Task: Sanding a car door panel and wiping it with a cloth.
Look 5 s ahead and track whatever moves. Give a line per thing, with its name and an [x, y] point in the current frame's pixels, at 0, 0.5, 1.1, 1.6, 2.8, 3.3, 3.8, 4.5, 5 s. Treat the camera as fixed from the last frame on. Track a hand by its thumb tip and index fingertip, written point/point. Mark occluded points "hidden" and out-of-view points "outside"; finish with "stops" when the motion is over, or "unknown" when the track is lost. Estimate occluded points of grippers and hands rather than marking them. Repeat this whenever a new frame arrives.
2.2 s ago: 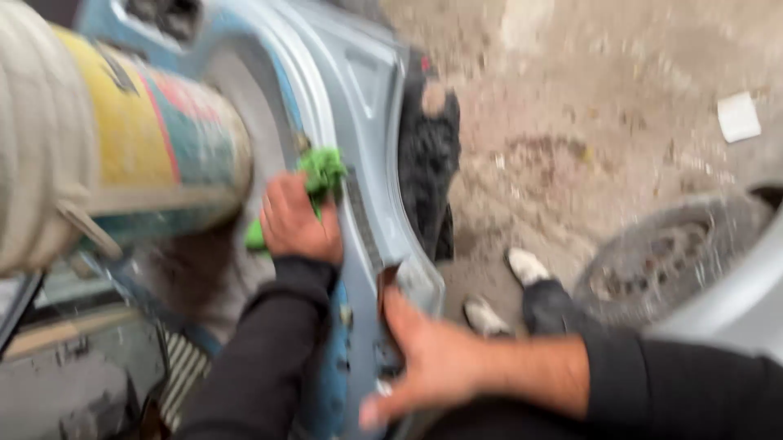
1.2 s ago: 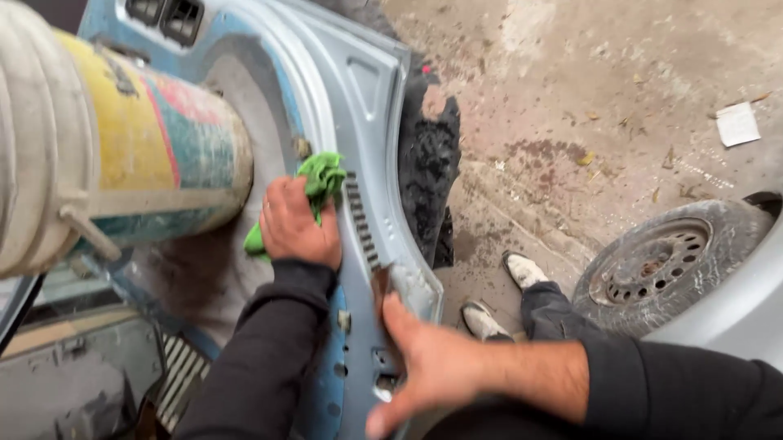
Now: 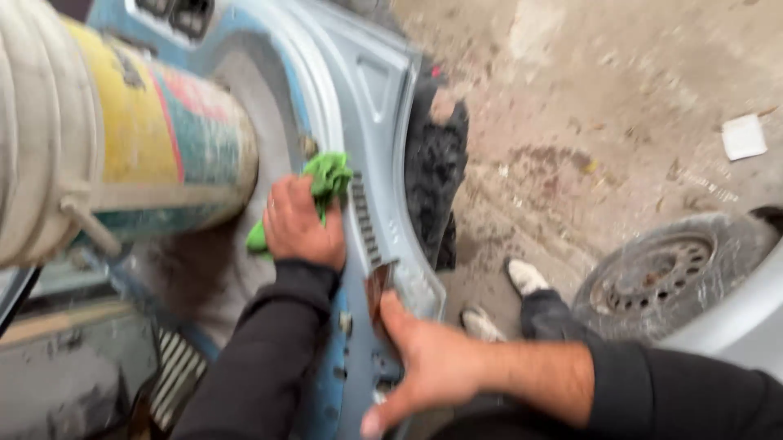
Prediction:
dark sandpaper sheet: [380, 293] [378, 291] [384, 276] [385, 270] [385, 293] [385, 282] [437, 247] [508, 224] [606, 219]
left hand: [334, 199]/[308, 174] [334, 198]/[309, 174] [333, 201]/[308, 174] [332, 201]/[309, 177] [332, 209]/[308, 183] [332, 204]/[310, 179] [335, 197]/[312, 183] [334, 201]/[312, 187] [323, 224]/[312, 196]
right hand: [378, 412]/[381, 299] [370, 413]/[394, 285] [372, 396]/[396, 287] [364, 371]/[394, 306] [382, 401]/[384, 305] [388, 341]/[395, 284] [454, 250]/[454, 245] [505, 239]/[519, 231] [613, 228]/[618, 223]

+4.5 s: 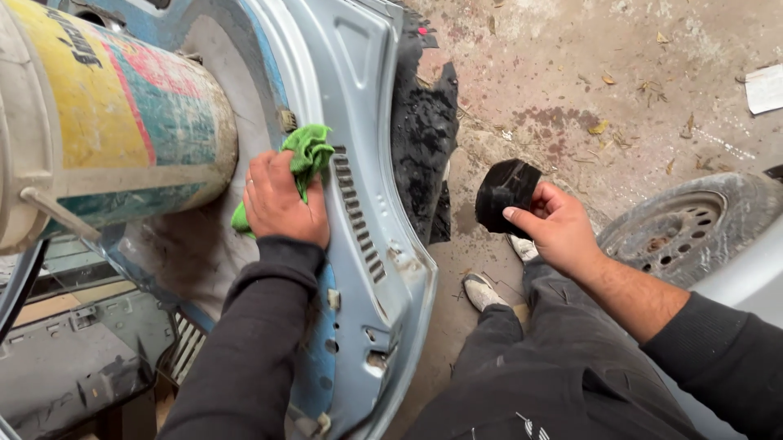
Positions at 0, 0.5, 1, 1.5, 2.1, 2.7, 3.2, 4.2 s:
green cloth: [303, 155] [309, 166] [361, 298] [341, 220] [357, 214] [412, 306] [387, 369] [362, 430]
dark sandpaper sheet: [507, 197] [612, 191] [649, 188] [649, 185] [652, 189] [632, 185] [635, 189] [611, 182]
left hand: [321, 173]/[297, 158] [309, 197]/[296, 168] [408, 332]/[401, 326] [388, 242]/[380, 237] [383, 232]/[376, 230] [430, 330]/[426, 307] [405, 387]/[402, 381] outside/[346, 437]
right hand: [502, 212]/[517, 204] [619, 202]/[625, 196] [657, 204]/[665, 198] [661, 206]/[672, 203] [660, 206]/[670, 204] [645, 202]/[654, 201] [647, 204]/[658, 203] [623, 195]/[638, 194]

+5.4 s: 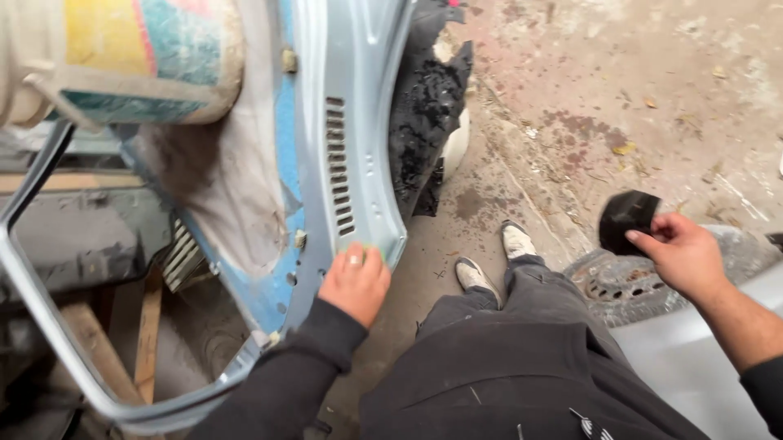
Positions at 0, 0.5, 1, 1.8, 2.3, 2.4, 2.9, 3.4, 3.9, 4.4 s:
green cloth: [367, 251] [310, 252] [323, 320] [336, 298] [309, 313] [304, 304] [303, 295] [322, 307] [269, 404] [273, 404]
dark sandpaper sheet: [626, 222] [625, 223] [570, 208] [298, 178] outside [25, 12] [10, 48] outside outside outside
left hand: [371, 265]/[372, 261] [270, 254]/[279, 228] [306, 321]/[295, 306] [325, 302]/[312, 294] [299, 317]/[295, 326] [298, 317]/[294, 322] [310, 300]/[298, 312] [313, 312]/[310, 322] [270, 397]/[262, 382] [285, 416]/[258, 380]
right hand: [637, 238]/[651, 240] [636, 233]/[642, 229] [589, 199]/[580, 192] [330, 175]/[288, 144] outside outside [63, 21]/[88, 32] outside outside outside

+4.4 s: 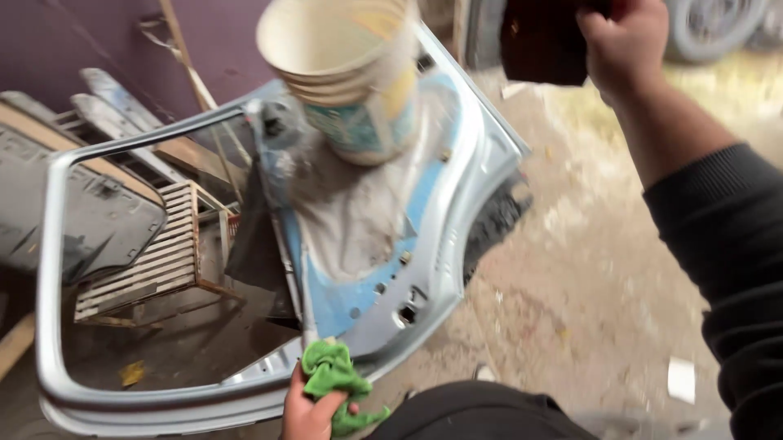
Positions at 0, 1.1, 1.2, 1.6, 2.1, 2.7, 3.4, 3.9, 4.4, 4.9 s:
green cloth: [335, 379] [439, 292] [441, 286] [443, 289] [440, 286] [438, 289] [437, 286] [438, 283] [436, 282] [437, 289]
dark sandpaper sheet: [544, 39] [472, 238] [472, 232] [471, 232] [464, 232] [459, 239] [461, 231] [456, 221] [463, 228] [462, 235]
left hand: [346, 393]/[329, 352] [444, 311]/[440, 263] [444, 311]/[440, 262] [444, 309]/[440, 261] [443, 311]/[439, 264] [441, 305]/[437, 262] [440, 308]/[435, 264] [442, 311]/[435, 264] stops
right hand: [588, 15]/[596, 9] [493, 228]/[456, 238] [502, 213]/[446, 230] [503, 200]/[465, 227] [497, 195]/[465, 231] [497, 196]/[456, 228] [494, 195]/[453, 226] [503, 184]/[455, 224] [496, 199]/[464, 229] [496, 198]/[448, 230]

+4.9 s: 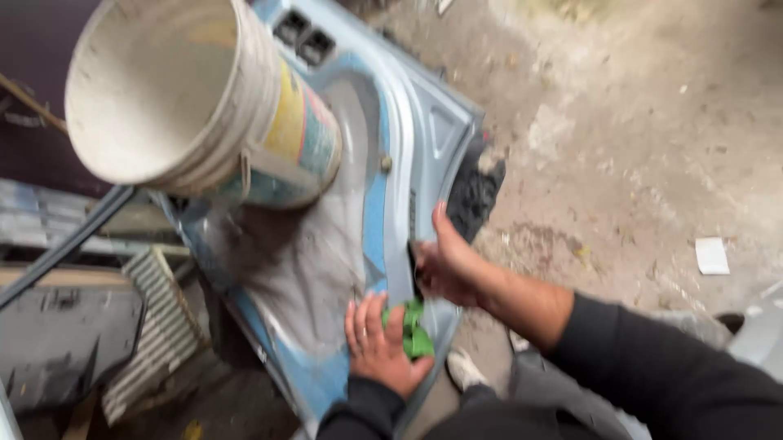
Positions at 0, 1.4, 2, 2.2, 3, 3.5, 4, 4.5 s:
green cloth: [414, 330] [413, 324] [411, 325] [413, 332] [399, 333] [403, 271] [429, 225] [458, 312]
dark sandpaper sheet: [417, 266] [418, 257] [420, 259] [420, 265] [474, 264] [597, 277] [632, 283] [644, 291]
left hand: [425, 354]/[401, 310] [427, 348]/[403, 307] [424, 349]/[401, 308] [425, 355]/[402, 313] [408, 348]/[383, 320] [431, 289]/[425, 276] [425, 236]/[419, 225] [447, 311]/[453, 309]
right hand: [443, 208]/[401, 263] [439, 208]/[382, 251] [442, 210]/[419, 262] [437, 221]/[390, 247] [498, 258]/[490, 256] [615, 275]/[602, 266] [646, 281]/[635, 274] [658, 289]/[647, 283]

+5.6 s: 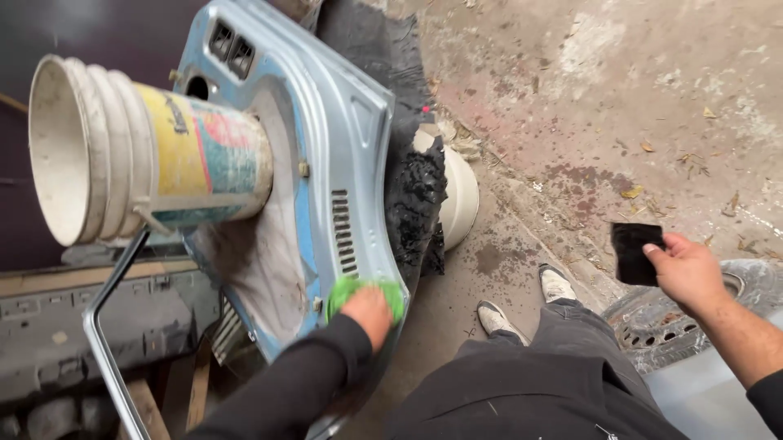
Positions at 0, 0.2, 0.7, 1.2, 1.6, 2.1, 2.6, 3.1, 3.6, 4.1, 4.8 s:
green cloth: [365, 293] [375, 343] [381, 273] [366, 339] [365, 322] [359, 326] [360, 321] [366, 327] [356, 326] [362, 325] [361, 320]
dark sandpaper sheet: [637, 254] [637, 251] [640, 250] [517, 246] [347, 288] [334, 274] [325, 258] [330, 259] [333, 265] [317, 272] [321, 274]
left hand: [381, 312]/[375, 305] [393, 345]/[386, 332] [370, 296]/[370, 295] [356, 354]/[346, 332] [364, 336]/[346, 319] [363, 340]/[340, 320] [366, 338]/[341, 319] [369, 341]/[346, 320] [361, 343]/[341, 321] [368, 342]/[341, 320] [368, 339]/[341, 316]
right hand: [654, 252]/[647, 241] [654, 252]/[648, 239] [658, 252]/[652, 242] [511, 246]/[511, 230] [317, 247]/[343, 241] [309, 243]/[326, 265] [311, 209]/[312, 254] [313, 205]/[321, 252] [308, 212]/[324, 253] [289, 224]/[310, 265] [294, 232]/[311, 268]

